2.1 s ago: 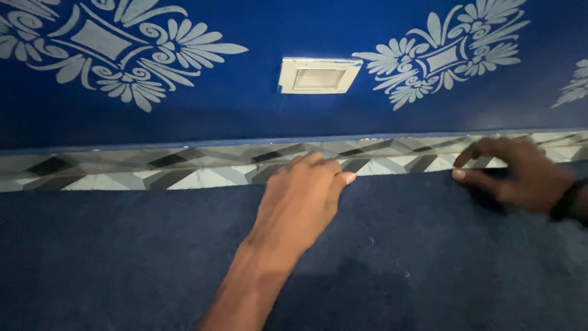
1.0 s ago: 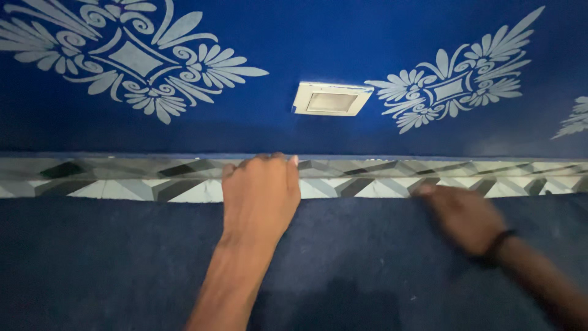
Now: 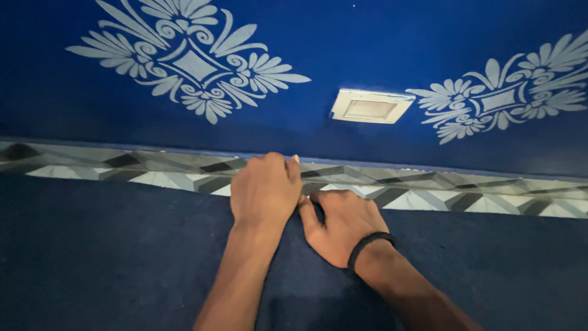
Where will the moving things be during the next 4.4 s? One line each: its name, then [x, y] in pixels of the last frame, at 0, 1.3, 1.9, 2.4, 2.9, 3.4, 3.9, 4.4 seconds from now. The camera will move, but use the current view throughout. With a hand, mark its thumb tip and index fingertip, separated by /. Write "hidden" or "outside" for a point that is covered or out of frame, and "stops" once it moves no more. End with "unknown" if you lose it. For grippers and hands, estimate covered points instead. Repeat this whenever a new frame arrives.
dark blue carpet mat: [299, 271] [73, 250] [124, 246] [187, 266] [66, 255] [139, 215] [103, 215] [138, 218]
left hand: [294, 156]/[281, 173] [155, 145]/[152, 161] [179, 148]/[177, 165] [188, 150]/[182, 173] [199, 152]/[195, 173] [120, 123]/[118, 143] [40, 95]/[45, 124] [66, 102]/[72, 137]
right hand: [303, 204]/[317, 217] [349, 195]/[359, 199] [335, 179]/[356, 184] [204, 197]/[225, 185] [214, 198]/[238, 189] [231, 171]/[241, 171] [197, 185]/[223, 178] [258, 203]/[280, 202]

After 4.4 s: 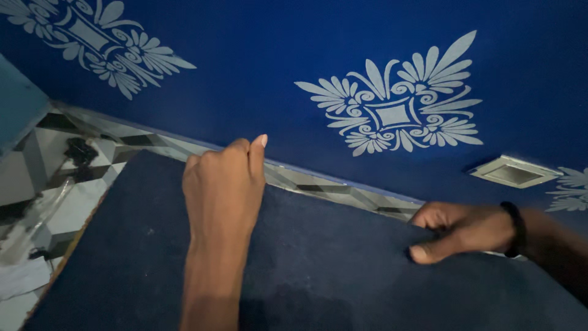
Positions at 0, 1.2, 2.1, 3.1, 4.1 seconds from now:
dark blue carpet mat: [294, 262] [314, 272] [313, 275] [297, 270] [341, 274]
left hand: [262, 139]/[251, 171] [218, 144]/[186, 148] [223, 134]/[200, 136] [231, 129]/[217, 136] [332, 158]/[314, 181]
right hand: [411, 264]/[420, 261] [305, 234]/[313, 229] [264, 178]/[269, 166] [322, 225]/[331, 220] [421, 229]/[424, 239]

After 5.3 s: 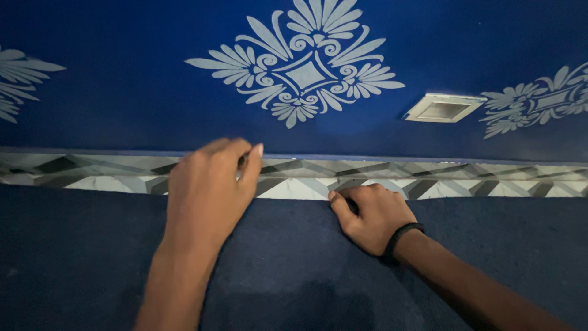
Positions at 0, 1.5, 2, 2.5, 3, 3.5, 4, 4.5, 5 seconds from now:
dark blue carpet mat: [294, 262] [300, 267] [297, 272] [282, 274] [263, 279] [255, 278] [258, 275] [306, 274] [308, 278]
left hand: [259, 157]/[252, 167] [288, 183]/[279, 191] [286, 185]/[282, 194] [287, 185]/[278, 184] [283, 188]/[275, 189] [283, 186]/[275, 191] [282, 181]/[275, 186] [290, 186]/[280, 191] [294, 187]/[284, 198]
right hand: [333, 199]/[341, 211] [358, 195]/[356, 194] [494, 215]/[504, 210] [491, 233]/[491, 220] [468, 214]/[481, 217] [450, 202]/[466, 207] [440, 209]/[452, 189] [451, 200]/[443, 187] [395, 226]/[390, 207]

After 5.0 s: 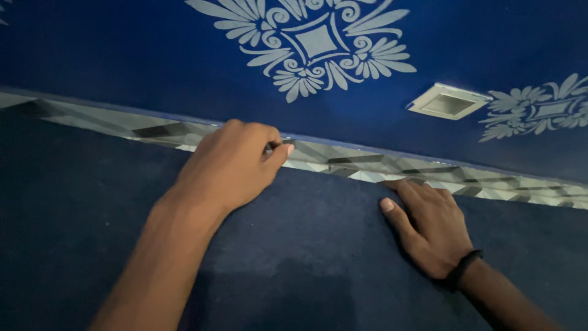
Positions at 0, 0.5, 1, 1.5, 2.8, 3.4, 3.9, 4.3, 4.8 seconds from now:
dark blue carpet mat: [289, 246] [260, 245] [245, 258] [244, 255] [255, 256] [255, 248] [259, 241] [293, 242] [299, 244]
left hand: [285, 151]/[274, 162] [288, 149]/[279, 153] [288, 149]/[275, 169] [283, 153]/[272, 166] [287, 149]/[272, 161] [285, 148]/[275, 161] [282, 146]/[275, 148] [281, 145]/[271, 151] [278, 141]/[269, 158]
right hand: [387, 203]/[384, 186] [390, 199]/[393, 185] [390, 198]/[399, 181] [387, 197]/[397, 186] [385, 197]/[397, 181] [387, 198]/[394, 185] [392, 171]/[398, 178] [397, 169]/[400, 176] [396, 168]/[396, 177]

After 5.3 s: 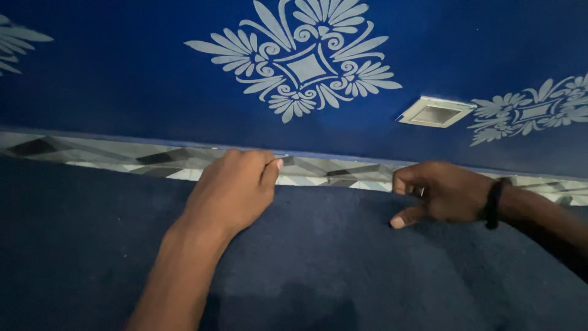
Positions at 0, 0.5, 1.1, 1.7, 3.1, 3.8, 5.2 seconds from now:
dark blue carpet mat: [294, 257] [298, 255] [295, 258] [290, 260] [464, 273] [362, 287] [383, 289]
left hand: [277, 161]/[270, 177] [285, 158]/[278, 177] [277, 165]/[270, 182] [284, 179]/[279, 178] [219, 182]/[218, 178] [341, 179]/[336, 181] [322, 171]/[311, 183]
right hand: [393, 221]/[413, 201] [392, 198]/[403, 206] [358, 192]/[368, 163] [284, 208]/[302, 199] [308, 208]/[327, 217] [305, 225]/[315, 202] [353, 216]/[370, 184]

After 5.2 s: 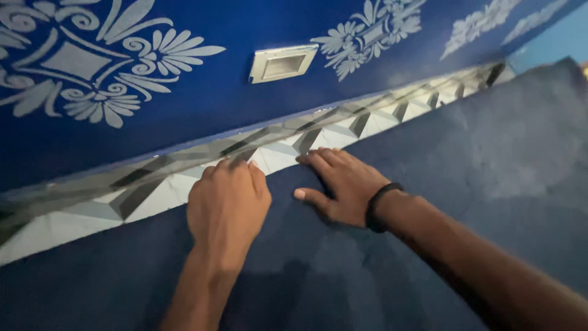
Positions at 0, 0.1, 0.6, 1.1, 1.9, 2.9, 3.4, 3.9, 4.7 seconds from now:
dark blue carpet mat: [345, 248] [342, 243] [329, 235] [334, 232] [307, 228] [361, 155] [310, 186] [308, 186] [301, 191]
left hand: [254, 164]/[247, 179] [252, 165]/[246, 183] [247, 166]/[230, 180] [284, 128]/[274, 148] [283, 116]/[275, 136] [267, 112]/[266, 146] [268, 111]/[265, 139] [267, 110]/[266, 144] [267, 106]/[268, 137]
right hand: [298, 195]/[302, 159] [302, 195]/[307, 161] [308, 175]/[316, 161] [310, 168]/[308, 167] [307, 149]/[302, 152] [294, 151]/[284, 147] [329, 123]/[343, 124] [322, 123]/[337, 139] [321, 118]/[338, 134]

